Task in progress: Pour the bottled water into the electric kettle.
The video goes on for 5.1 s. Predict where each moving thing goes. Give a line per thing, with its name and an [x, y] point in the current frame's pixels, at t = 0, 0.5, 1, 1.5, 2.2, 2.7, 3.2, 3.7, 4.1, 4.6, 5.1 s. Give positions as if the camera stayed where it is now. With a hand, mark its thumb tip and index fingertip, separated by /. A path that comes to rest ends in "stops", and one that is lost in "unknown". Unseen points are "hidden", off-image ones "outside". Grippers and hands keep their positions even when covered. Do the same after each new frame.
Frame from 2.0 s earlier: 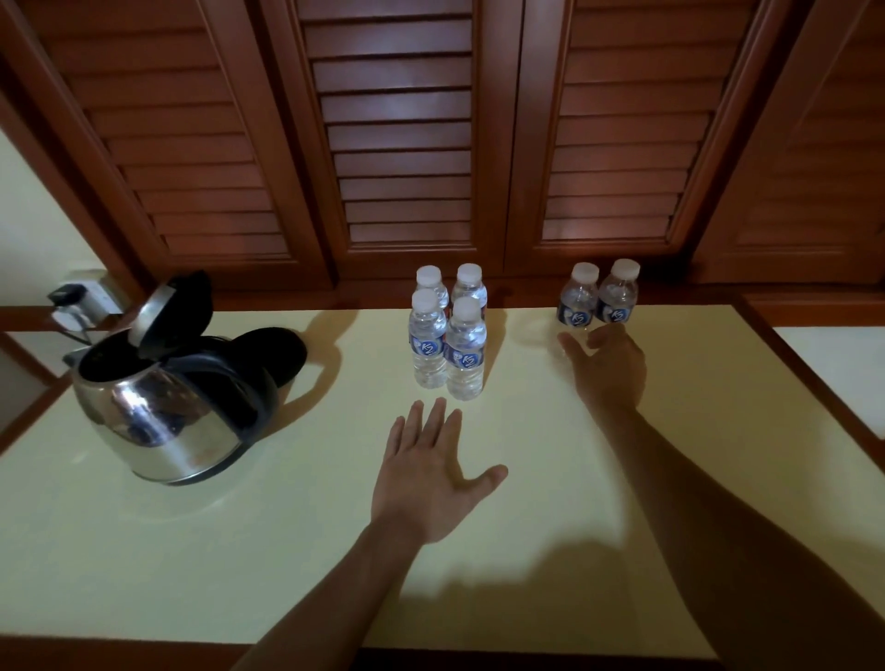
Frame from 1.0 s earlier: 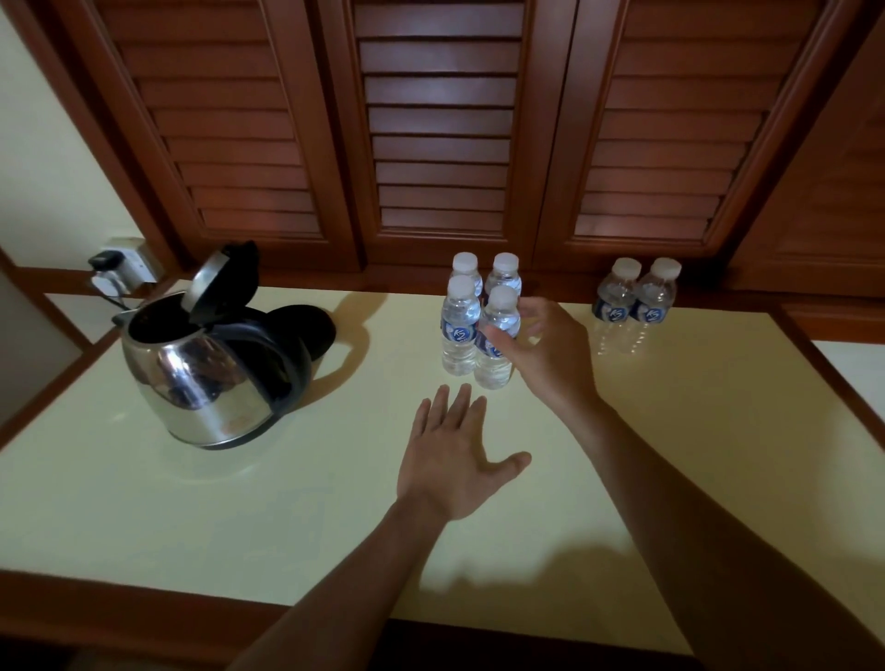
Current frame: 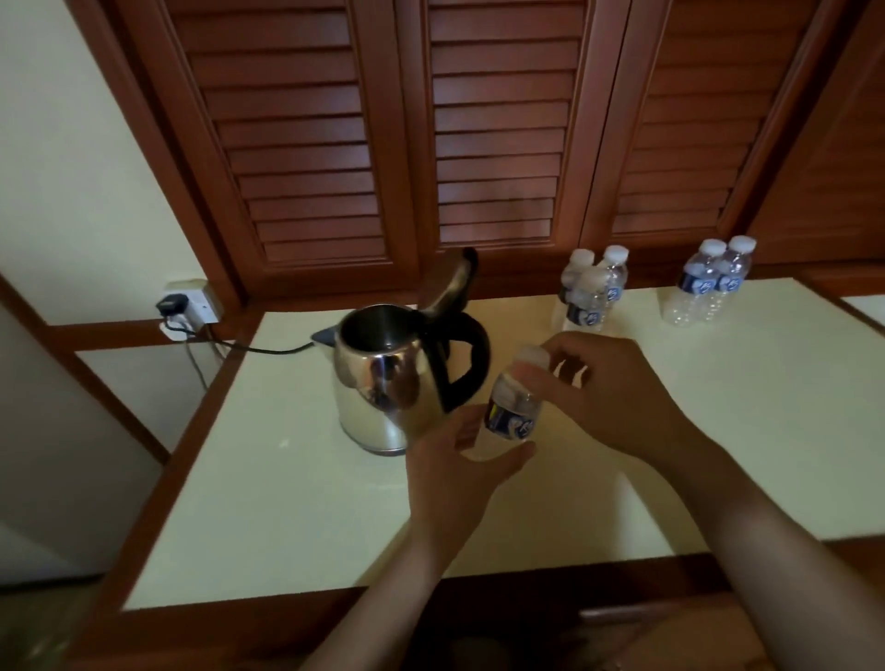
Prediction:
small water bottle with blue label: [512, 411] [367, 427] [358, 430] [348, 427] [289, 369] [301, 316] [296, 317] [293, 313] [290, 308] [291, 306] [293, 299]
white bottle cap: [532, 358] [378, 370] [370, 370] [428, 409] [472, 467] stops
left hand: [533, 450]/[497, 410] [379, 462]/[351, 426] [374, 466]/[337, 434] [358, 466]/[328, 435] [306, 401]/[278, 374] [297, 353]/[277, 312] [271, 347]/[268, 300] [264, 337]/[261, 286] [261, 335]/[257, 282] [256, 331]/[260, 279] [257, 320]/[262, 275]
right hand: [523, 364]/[538, 374] [344, 369]/[368, 378] [320, 378]/[384, 384] [411, 428]/[408, 396] [457, 484]/[464, 457] [453, 477]/[464, 459] [455, 472]/[468, 459] stops

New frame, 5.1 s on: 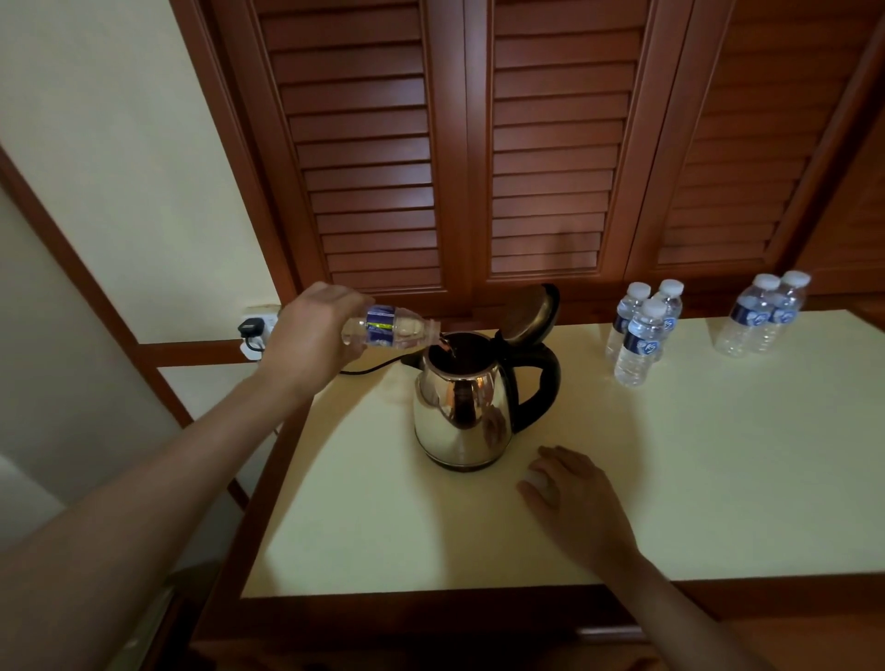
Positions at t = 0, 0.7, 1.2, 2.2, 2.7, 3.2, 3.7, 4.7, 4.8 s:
small water bottle with blue label: [384, 327] [404, 314] [436, 313] [399, 462] [414, 465] [424, 470] [434, 479] [755, 408] [783, 398]
white bottle cap: [538, 481] [537, 480] [537, 480] [534, 480] [484, 437] [415, 431] [417, 435] [785, 369] [814, 362]
left hand: [359, 345]/[365, 307] [366, 322]/[382, 294] [418, 290]/[435, 277] [429, 484]/[397, 457] [445, 495]/[401, 459] [445, 501]/[419, 470] [452, 509]/[426, 472] [702, 448]/[632, 400] [678, 431]/[613, 397]
right hand: [527, 488]/[535, 475] [524, 488]/[535, 475] [523, 487]/[533, 476] [524, 489]/[534, 474] [478, 446]/[483, 426] [424, 436]/[395, 427] [399, 420]/[449, 432] [732, 436]/[761, 407] [763, 424]/[791, 400]

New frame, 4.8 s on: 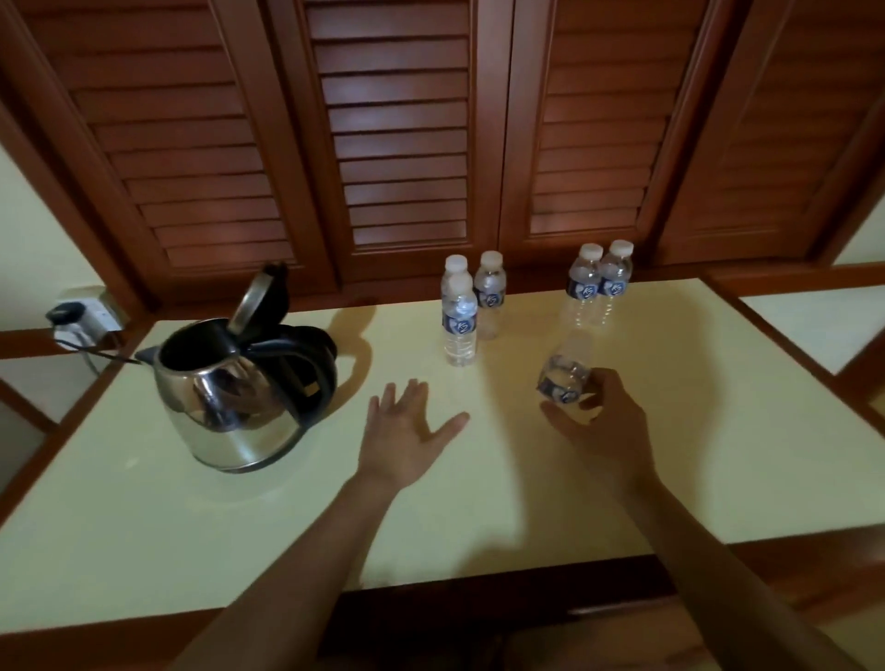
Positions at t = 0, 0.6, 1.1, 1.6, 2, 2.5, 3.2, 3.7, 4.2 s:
small water bottle with blue label: [563, 379] [632, 315] [625, 302] stops
small water bottle with blue label: [459, 320] [459, 320] [459, 320] [459, 320] [459, 320] [458, 321] [435, 387] [245, 440] [131, 457]
white bottle cap: [579, 342] [646, 277] [639, 266] stops
white bottle cap: [459, 282] [459, 282] [459, 282] [459, 282] [459, 282] [459, 283] [430, 336] [200, 386] [74, 403]
left hand: [467, 418]/[424, 381] [465, 417]/[421, 377] [465, 417]/[421, 377] [465, 418]/[422, 378] [464, 417]/[422, 378] [461, 418]/[419, 380] [451, 434]/[436, 395] [257, 489]/[241, 456] [124, 509]/[94, 466]
right hand: [544, 408]/[574, 381] [617, 339]/[644, 328] [618, 331]/[637, 322] [614, 333]/[637, 322] [577, 343]/[593, 328] [445, 322]/[466, 311] [423, 393]/[441, 368] [182, 389]/[232, 394] [43, 416]/[65, 413]

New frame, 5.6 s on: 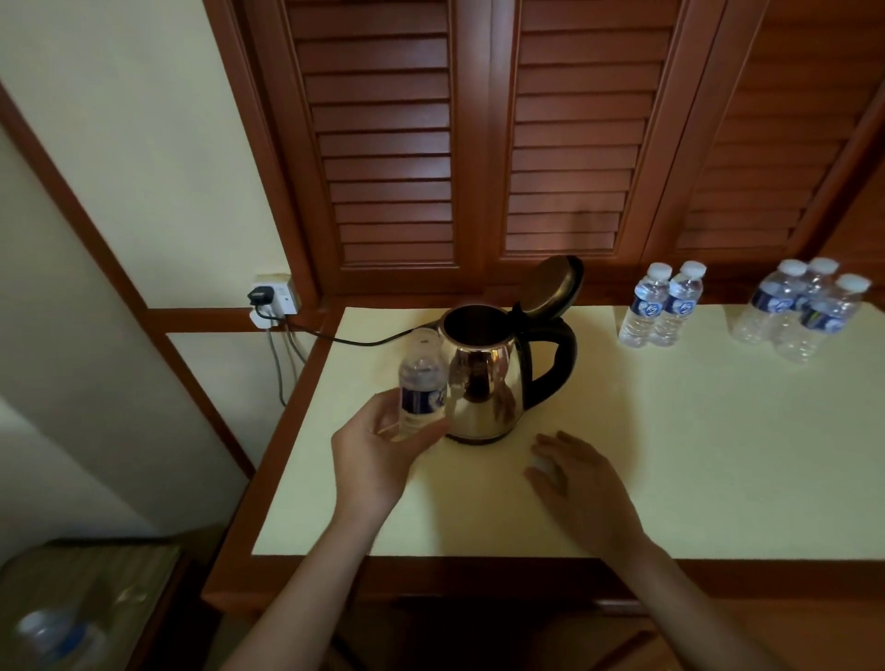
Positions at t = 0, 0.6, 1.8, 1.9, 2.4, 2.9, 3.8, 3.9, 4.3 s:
small water bottle with blue label: [422, 392] [394, 317] [400, 313] [400, 313] [401, 309] [402, 306] [406, 299] [406, 295] [416, 289]
left hand: [445, 428]/[420, 399] [406, 351]/[386, 317] [384, 335]/[382, 287] [383, 333]/[383, 287] [384, 332]/[385, 283] [383, 325]/[385, 280] [380, 313]/[389, 271] [379, 309]/[391, 267] [386, 297]/[403, 259]

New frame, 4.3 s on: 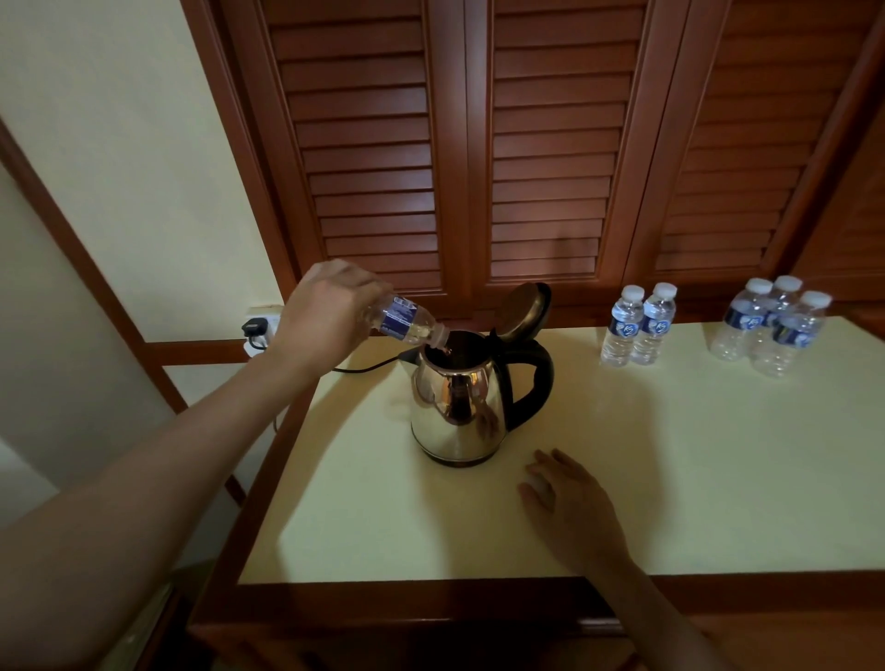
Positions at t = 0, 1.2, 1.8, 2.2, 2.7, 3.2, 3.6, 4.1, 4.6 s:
small water bottle with blue label: [397, 317] [400, 395] [429, 465] [430, 468] [434, 472] [434, 468] [468, 456] [688, 413] [777, 364]
white bottle cap: [536, 483] [536, 482] [516, 474] [424, 424] [424, 430] [419, 428] [457, 406] [708, 368] [801, 329]
left hand: [368, 325]/[383, 290] [416, 423]/[386, 387] [450, 501]/[421, 463] [448, 503]/[422, 470] [452, 513]/[429, 475] [448, 512]/[428, 476] [489, 504]/[462, 464] [685, 469]/[640, 409] [667, 434]/[611, 391]
right hand: [526, 491]/[530, 471] [524, 490]/[532, 462] [500, 478]/[513, 466] [428, 435]/[414, 403] [410, 444]/[438, 427] [403, 436]/[439, 421] [463, 479]/[493, 447] [673, 443]/[691, 430] [764, 388]/[788, 384]

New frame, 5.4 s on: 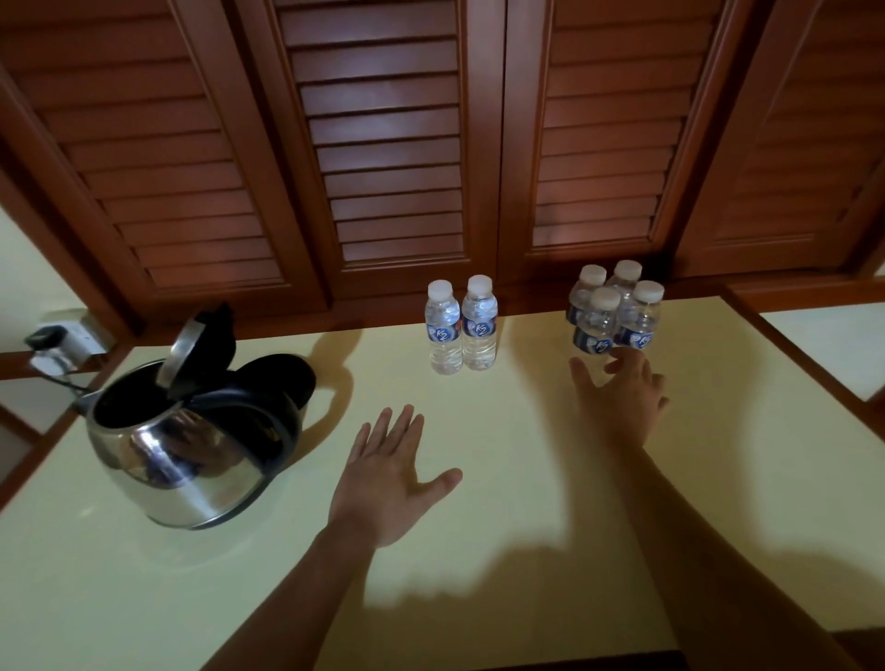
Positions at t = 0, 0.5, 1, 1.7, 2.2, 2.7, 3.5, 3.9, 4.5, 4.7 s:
small water bottle with blue label: [478, 325] [478, 325] [479, 324] [412, 437] [153, 537] [13, 557] [75, 540] [63, 521] outside [9, 405]
white bottle cap: [480, 285] [480, 285] [479, 285] [415, 383] [79, 497] outside outside [230, 528] [250, 533] [249, 534]
left hand: [455, 469]/[418, 409] [456, 469]/[418, 408] [456, 469]/[418, 408] [419, 501]/[405, 453] [178, 595]/[183, 525] [51, 605]/[32, 556] [77, 596]/[40, 551] [62, 589]/[39, 543] [4, 500]/outside [4, 461]/outside
right hand: [578, 360]/[613, 360] [521, 362]/[543, 351] [472, 321]/[487, 306] [407, 441]/[411, 422] [89, 492]/[144, 504] outside outside [236, 536]/[236, 532] [247, 540]/[269, 507] [251, 544]/[264, 512]

